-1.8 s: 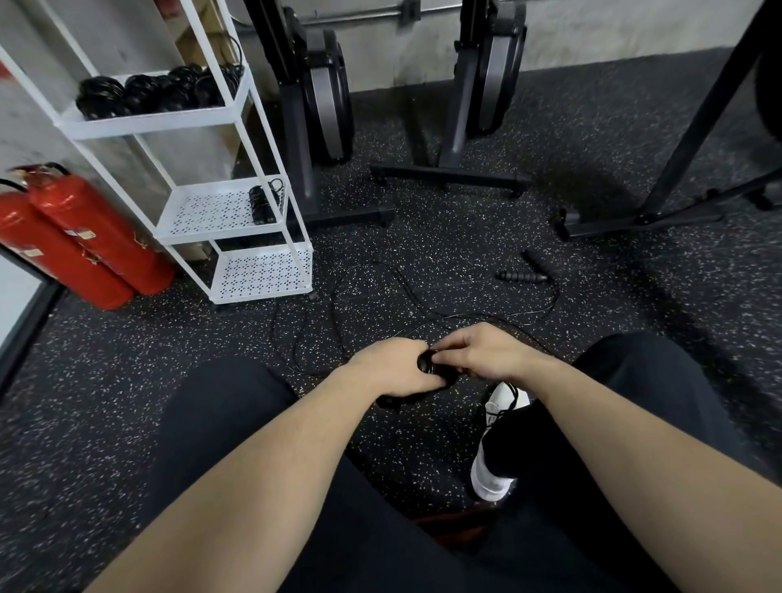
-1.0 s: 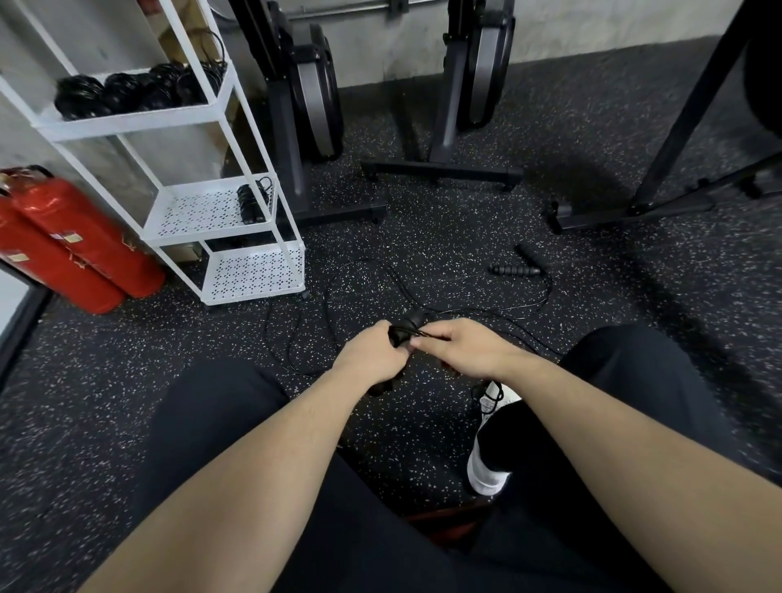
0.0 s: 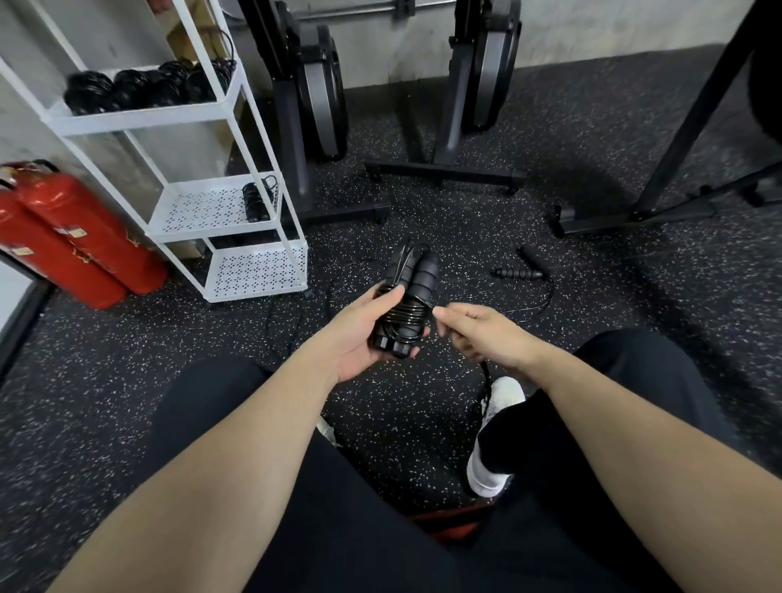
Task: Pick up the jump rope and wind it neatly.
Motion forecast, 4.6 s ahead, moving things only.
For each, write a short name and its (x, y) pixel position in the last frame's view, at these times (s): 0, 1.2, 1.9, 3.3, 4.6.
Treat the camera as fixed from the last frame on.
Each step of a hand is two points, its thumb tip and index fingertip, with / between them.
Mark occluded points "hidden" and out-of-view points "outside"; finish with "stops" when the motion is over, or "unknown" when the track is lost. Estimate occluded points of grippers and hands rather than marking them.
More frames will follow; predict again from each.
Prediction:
black jump rope with coiled cord: (406, 308) (413, 337) (437, 377) (394, 331) (387, 314)
left hand: (406, 293)/(415, 293) (414, 306)/(421, 335) (456, 395)/(442, 341) (410, 319)/(403, 317) (388, 274)/(430, 306)
right hand: (434, 310)/(443, 337) (444, 350)/(458, 351) (443, 349)/(458, 344) (443, 315)/(437, 334) (446, 335)/(465, 345)

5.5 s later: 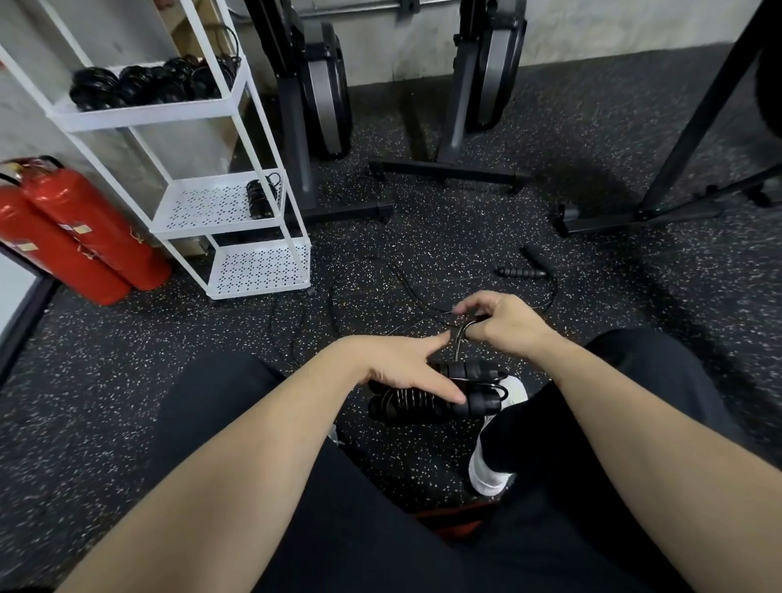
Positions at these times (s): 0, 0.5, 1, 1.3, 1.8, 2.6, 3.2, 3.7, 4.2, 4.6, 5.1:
black jump rope with coiled cord: (434, 394) (427, 376) (413, 357) (407, 349) (407, 319) (432, 314) (436, 332) stops
left hand: (463, 398)/(445, 330) (453, 375)/(442, 362) (429, 331)/(411, 332) (413, 314)/(404, 274) (400, 301)/(412, 268) (438, 300)/(442, 254) (438, 300)/(430, 283) (444, 307)/(435, 292) (438, 285)/(436, 284) (432, 296)/(423, 286) (439, 290)/(434, 278)
right hand: (469, 333)/(454, 314) (453, 335)/(439, 322) (436, 331)/(430, 319) (448, 287)/(461, 259) (460, 296)/(457, 326) (470, 272)/(464, 286) (472, 255)/(445, 273) (479, 266)/(447, 268) (450, 267)/(445, 263) (461, 263)/(439, 284) (462, 266)/(468, 263)

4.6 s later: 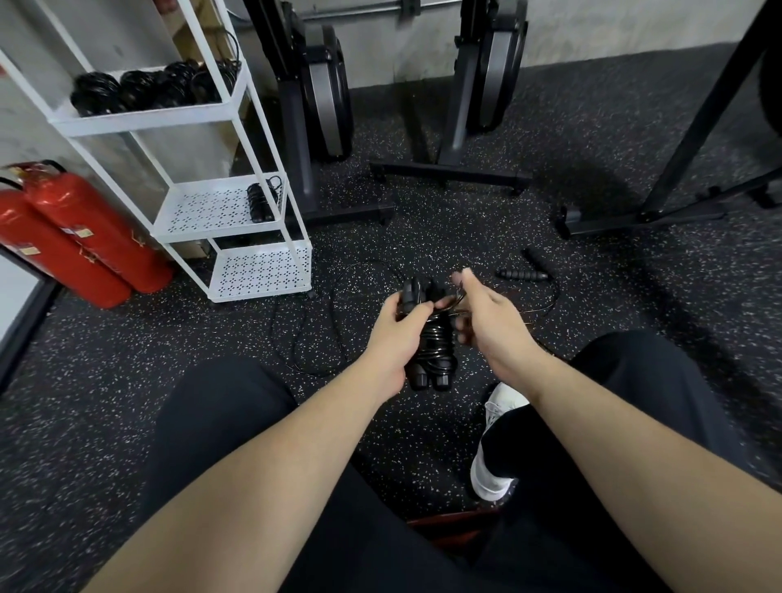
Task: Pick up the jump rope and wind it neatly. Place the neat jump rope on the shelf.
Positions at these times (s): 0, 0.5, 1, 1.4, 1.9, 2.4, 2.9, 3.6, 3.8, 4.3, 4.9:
black jump rope with coiled cord: (434, 336) (438, 333) (434, 341) (435, 339) (431, 340) (425, 355) (429, 350) (432, 340) (430, 336) (382, 272) (304, 223)
left hand: (433, 302)/(424, 292) (440, 295)/(435, 283) (424, 283)/(429, 284) (426, 292)/(429, 283) (430, 295)/(433, 279) (436, 318)/(431, 293) (438, 319)/(432, 290) (436, 306)/(438, 318) (435, 301)/(436, 313) (365, 266)/(375, 256) (297, 232)/(299, 231)
right hand: (462, 269)/(439, 290) (463, 271)/(468, 268) (442, 296)/(442, 281) (446, 294)/(445, 277) (445, 302)/(441, 283) (451, 319)/(451, 304) (434, 302)/(443, 305) (450, 279)/(447, 279) (450, 277)/(450, 270) (368, 274)/(383, 254) (301, 211)/(297, 225)

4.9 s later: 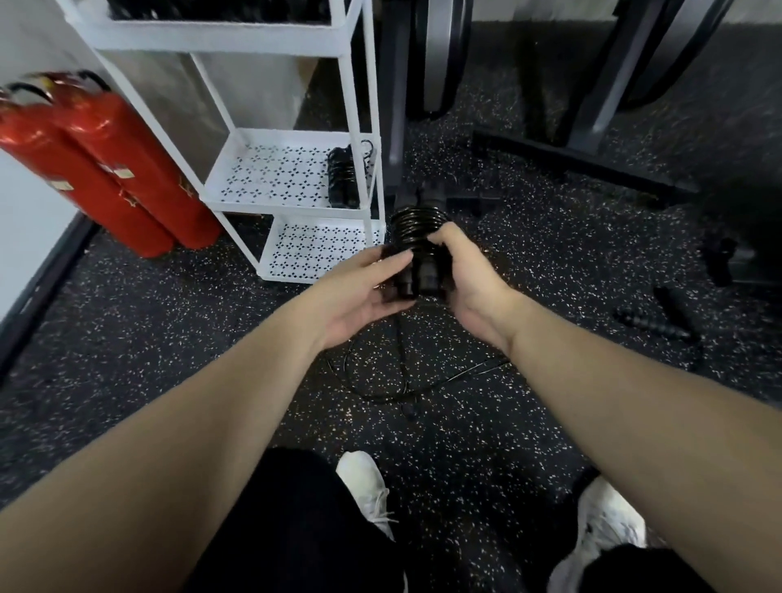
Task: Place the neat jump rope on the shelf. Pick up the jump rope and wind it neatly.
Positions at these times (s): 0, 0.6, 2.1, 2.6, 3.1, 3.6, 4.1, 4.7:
black jump rope with coiled cord: (419, 247) (293, 196) (311, 179) stops
black jump rope with foam handles: (654, 325) (654, 325) (654, 325) (654, 325) (651, 326) (557, 354) (614, 405) (607, 444)
left hand: (411, 266)/(408, 256) (296, 225)/(274, 212) (447, 341)/(442, 348) (471, 376)/(467, 364) (485, 384)/(490, 383) (537, 412)/(533, 400) (695, 459)/(676, 447) (777, 436)/outside
right hand: (424, 235)/(406, 246) (345, 226)/(343, 221) (493, 339)/(484, 338) (516, 382)/(509, 369) (517, 377)/(515, 360) (540, 351)/(537, 347) (624, 354)/(620, 346) outside/(728, 459)

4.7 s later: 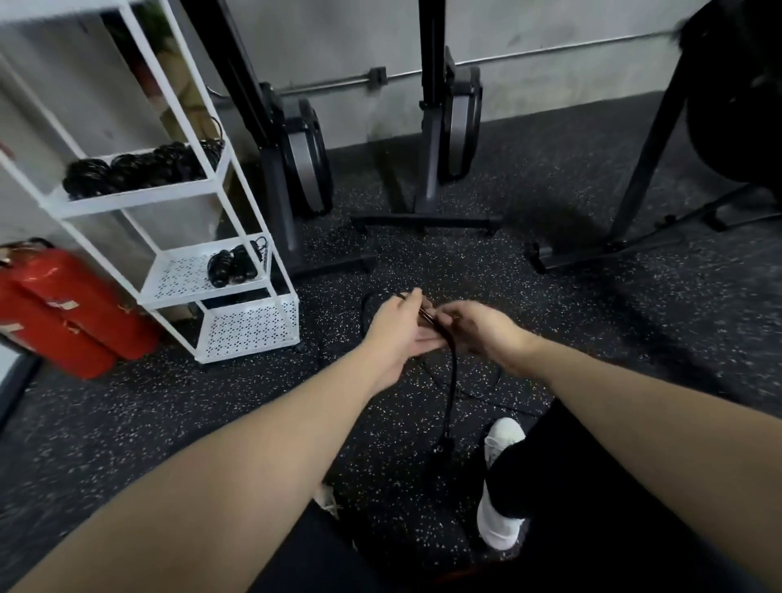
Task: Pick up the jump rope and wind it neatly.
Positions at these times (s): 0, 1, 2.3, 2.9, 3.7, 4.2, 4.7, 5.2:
black jump rope with foam handles: (446, 373) (429, 426) (454, 386) (426, 361) (419, 355) (384, 331) (357, 343) (356, 337)
left hand: (417, 293)/(430, 306) (444, 389)/(450, 411) (465, 396)/(466, 392) (426, 380)/(431, 367) (417, 374)/(415, 352) (391, 341)/(382, 326) (387, 339)/(384, 353) (377, 355)/(373, 360)
right hand: (448, 307)/(428, 320) (501, 295)/(507, 323) (481, 304)/(480, 330) (484, 308)/(485, 307) (476, 311)/(466, 343) (458, 327)/(447, 320) (400, 394)/(379, 367) (412, 392)/(415, 404)

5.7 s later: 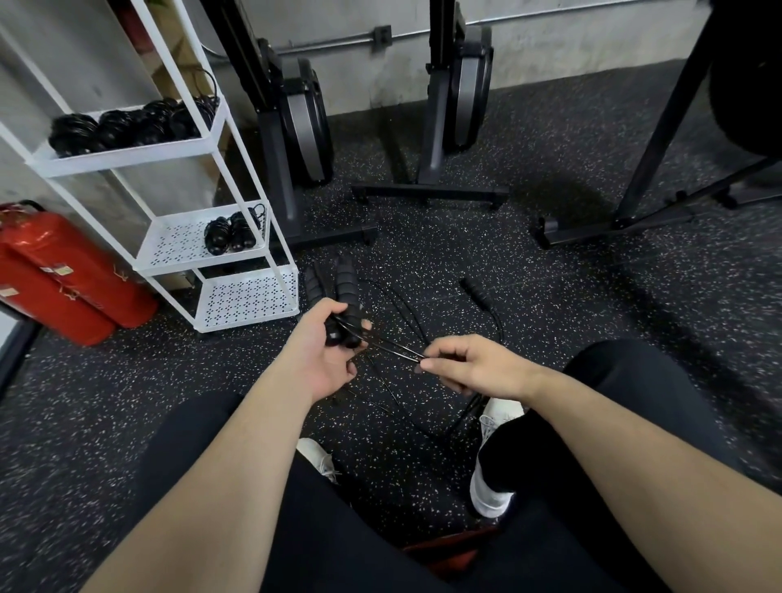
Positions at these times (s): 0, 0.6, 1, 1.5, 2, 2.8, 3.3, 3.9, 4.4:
black jump rope with foam handles: (335, 303) (322, 300) (361, 301) (432, 380) (436, 402) (393, 339) (387, 316) (412, 320) (395, 309)
left hand: (353, 310)/(365, 312) (341, 309)/(347, 313) (369, 339)/(387, 325) (405, 422)/(415, 398) (409, 421)/(401, 399) (393, 368)/(394, 364) (396, 357)/(401, 349) (416, 366)/(427, 370) (393, 314)/(416, 331)
right hand: (421, 362)/(418, 373) (430, 359)/(424, 362) (441, 340)/(467, 357) (442, 352)/(450, 357) (423, 354)/(437, 358) (416, 358)/(410, 382) (427, 354)/(432, 376) (428, 358)/(465, 370) (436, 355)/(440, 374)

